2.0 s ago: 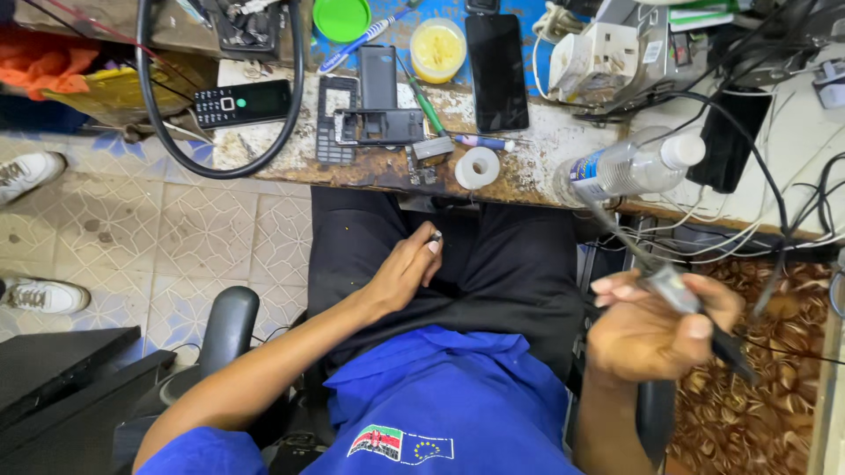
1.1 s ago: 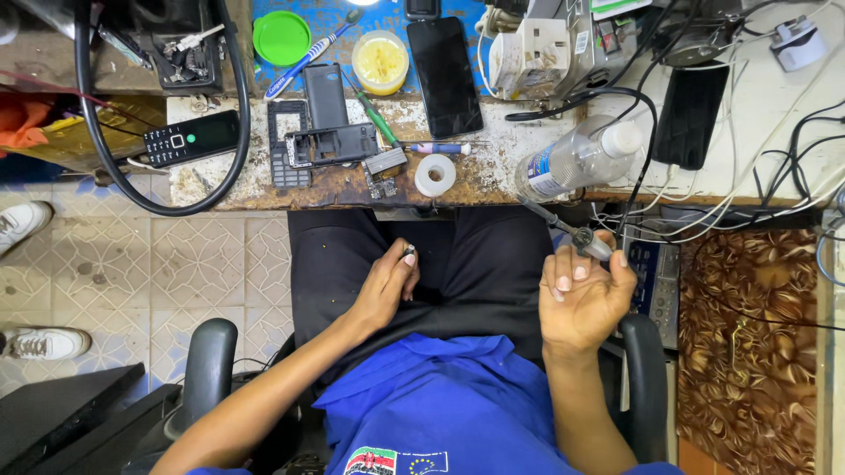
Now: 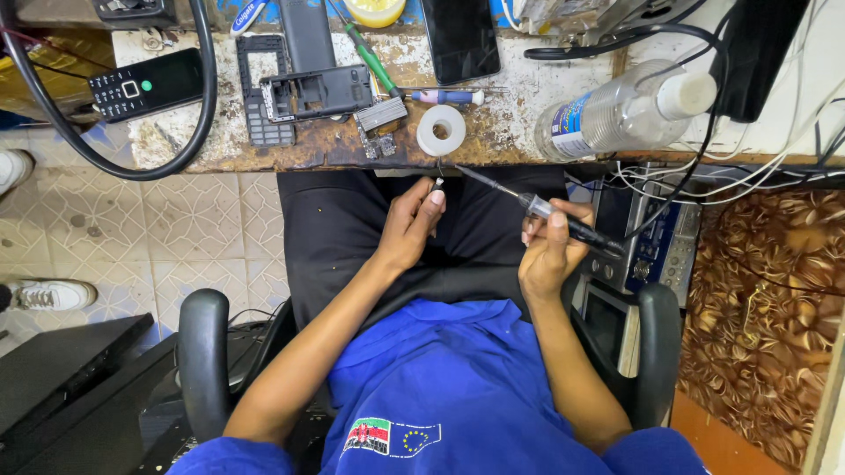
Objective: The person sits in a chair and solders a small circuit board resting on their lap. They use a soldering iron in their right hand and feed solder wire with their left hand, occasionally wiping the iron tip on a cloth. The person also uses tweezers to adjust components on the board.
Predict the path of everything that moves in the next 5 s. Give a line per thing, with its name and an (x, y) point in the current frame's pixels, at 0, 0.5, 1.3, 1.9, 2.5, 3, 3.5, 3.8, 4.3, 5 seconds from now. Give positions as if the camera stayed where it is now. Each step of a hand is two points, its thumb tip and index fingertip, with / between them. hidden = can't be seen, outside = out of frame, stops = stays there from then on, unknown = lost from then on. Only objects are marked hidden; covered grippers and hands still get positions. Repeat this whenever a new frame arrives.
right hand: (560, 213)/(557, 204) (559, 213)/(559, 198) (544, 228)/(544, 215) (544, 227)/(546, 214) (543, 225)/(545, 212) (544, 223)/(545, 210) (556, 217)/(555, 202) (568, 200)/(560, 190) (558, 197)/(551, 192) (560, 198)/(551, 191)

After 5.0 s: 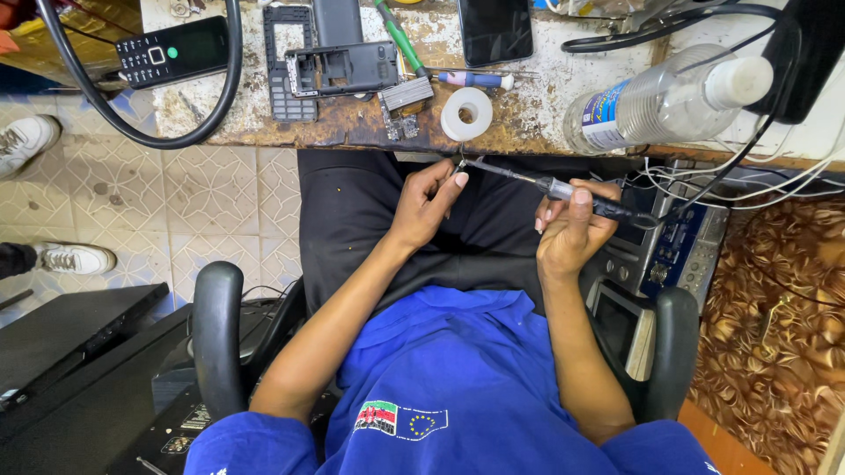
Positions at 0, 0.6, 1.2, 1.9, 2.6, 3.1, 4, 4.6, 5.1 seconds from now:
right hand: (585, 191)/(576, 184) (586, 190)/(574, 184) (585, 191)/(574, 184) (586, 191)/(574, 184) (586, 190)/(573, 183) (588, 191)/(576, 183) (585, 193)/(574, 185) (588, 198)/(581, 187) (575, 207)/(577, 193)

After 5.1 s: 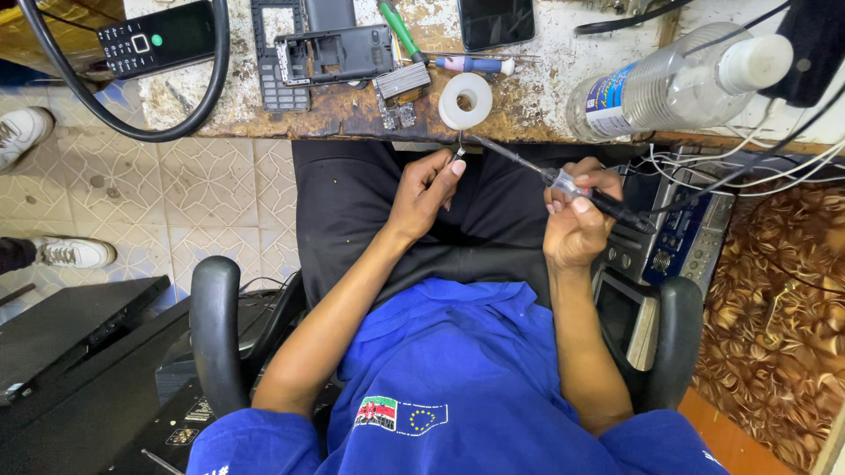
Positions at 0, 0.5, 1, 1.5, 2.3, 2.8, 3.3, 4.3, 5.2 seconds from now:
soldering iron with black handle: (566, 185) (558, 190) (558, 191) (557, 189) (558, 189) (556, 188) (557, 188) (559, 188) (525, 198)
black tweezers gripping a small metal connector: (457, 156) (456, 154) (457, 154) (457, 154) (456, 153) (456, 153) (455, 154) (456, 154) (382, 157)
left hand: (460, 162)/(450, 194) (461, 163)/(449, 193) (460, 163)/(449, 193) (460, 163)/(449, 193) (459, 160)/(450, 192) (458, 160)/(449, 190) (458, 160)/(449, 191) (459, 161)/(450, 192) (387, 163)/(400, 193)
right hand: (578, 197)/(580, 183) (568, 208)/(568, 196) (568, 208)/(568, 196) (568, 208)/(567, 194) (569, 206)/(569, 193) (567, 206)/(567, 192) (568, 205)/(568, 191) (570, 206)/(570, 191) (531, 205)/(533, 194)

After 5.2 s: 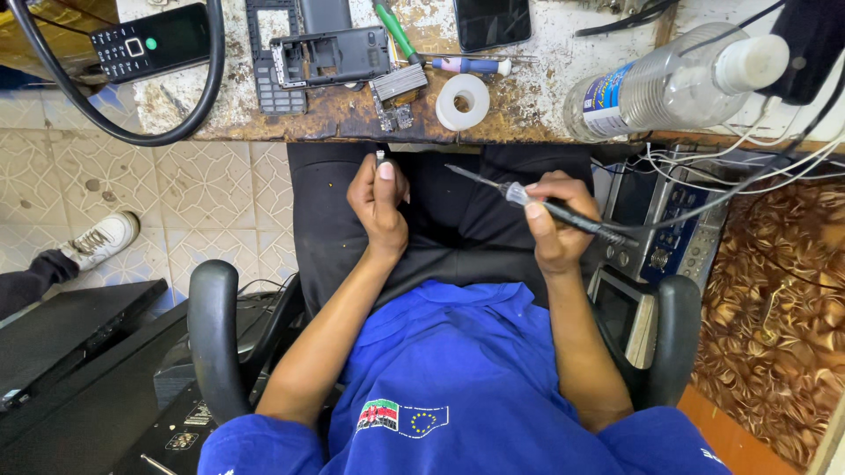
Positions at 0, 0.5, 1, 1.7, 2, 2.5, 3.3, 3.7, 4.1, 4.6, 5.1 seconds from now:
soldering iron with black handle: (524, 198) (490, 196) (569, 216) (521, 208) (516, 207) stops
black tweezers gripping a small metal connector: (380, 158) (374, 153) (422, 153) (441, 151) stops
left hand: (385, 164)/(398, 194) (380, 160)/(397, 189) (426, 159)/(423, 193) (443, 158)/(438, 189) stops
right hand: (530, 206)/(532, 194) (481, 197)/(479, 194) (591, 224)/(582, 212) (521, 231)/(527, 216) (517, 229)/(518, 214) stops

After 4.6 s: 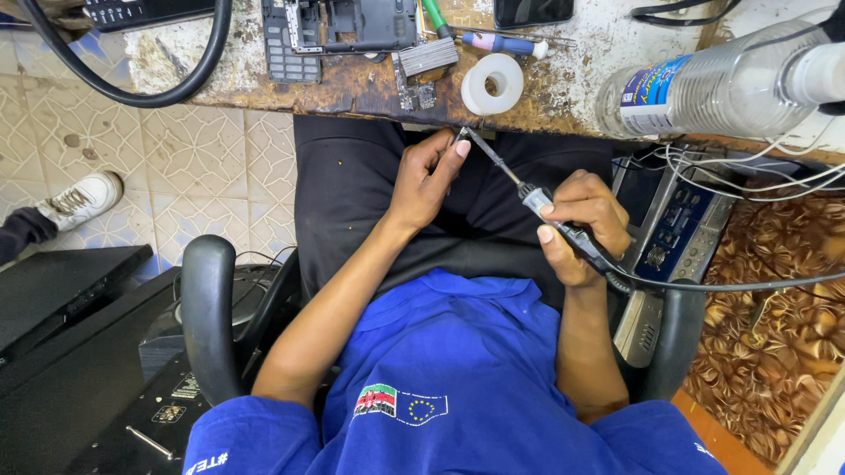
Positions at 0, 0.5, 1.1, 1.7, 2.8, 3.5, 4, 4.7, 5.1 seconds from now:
soldering iron with black handle: (540, 203) (540, 202) (557, 212) (549, 209) (549, 210) (547, 210) (547, 210) (550, 207) (531, 193)
black tweezers gripping a small metal connector: (461, 136) (461, 136) (460, 139) (460, 140) (463, 141) (462, 142) (462, 141) (396, 151) (404, 138)
left hand: (463, 143)/(454, 174) (464, 144)/(454, 175) (461, 147)/(454, 179) (464, 148)/(454, 181) (465, 148)/(455, 179) (465, 148)/(454, 180) (465, 149)/(454, 180) (404, 158)/(416, 170) (408, 145)/(409, 161)
right hand: (541, 229)/(541, 213) (542, 227)/(543, 211) (562, 238)/(564, 219) (550, 236)/(553, 217) (550, 235)/(552, 218) (549, 236)/(550, 218) (549, 236)/(551, 219) (551, 234)/(556, 213) (545, 215)/(553, 193)

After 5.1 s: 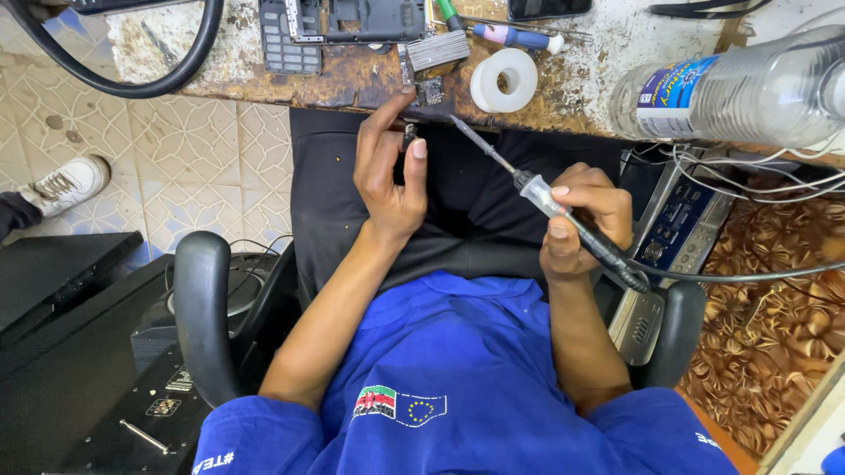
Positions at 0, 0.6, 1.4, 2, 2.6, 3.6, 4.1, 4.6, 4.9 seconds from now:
soldering iron with black handle: (543, 197) (514, 185) (509, 187) (508, 188) (512, 190) (516, 185) (518, 186) (550, 197) (564, 204)
black tweezers gripping a small metal connector: (409, 135) (410, 140) (407, 136) (405, 135) (406, 136) (405, 134) (405, 134) (330, 91) (352, 10)
left hand: (415, 143)/(413, 158) (419, 146)/(420, 159) (414, 142)/(416, 158) (413, 143)/(417, 158) (414, 142)/(416, 160) (412, 140)/(416, 160) (411, 142)/(415, 160) (343, 86)/(326, 106) (357, 15)/(337, 13)
right hand: (558, 221)/(565, 196) (517, 207)/(524, 190) (514, 210)/(516, 195) (511, 210)/(513, 194) (517, 212)/(519, 197) (522, 209)/(525, 193) (527, 207)/(528, 194) (567, 219)/(571, 203) (581, 229)/(585, 209)

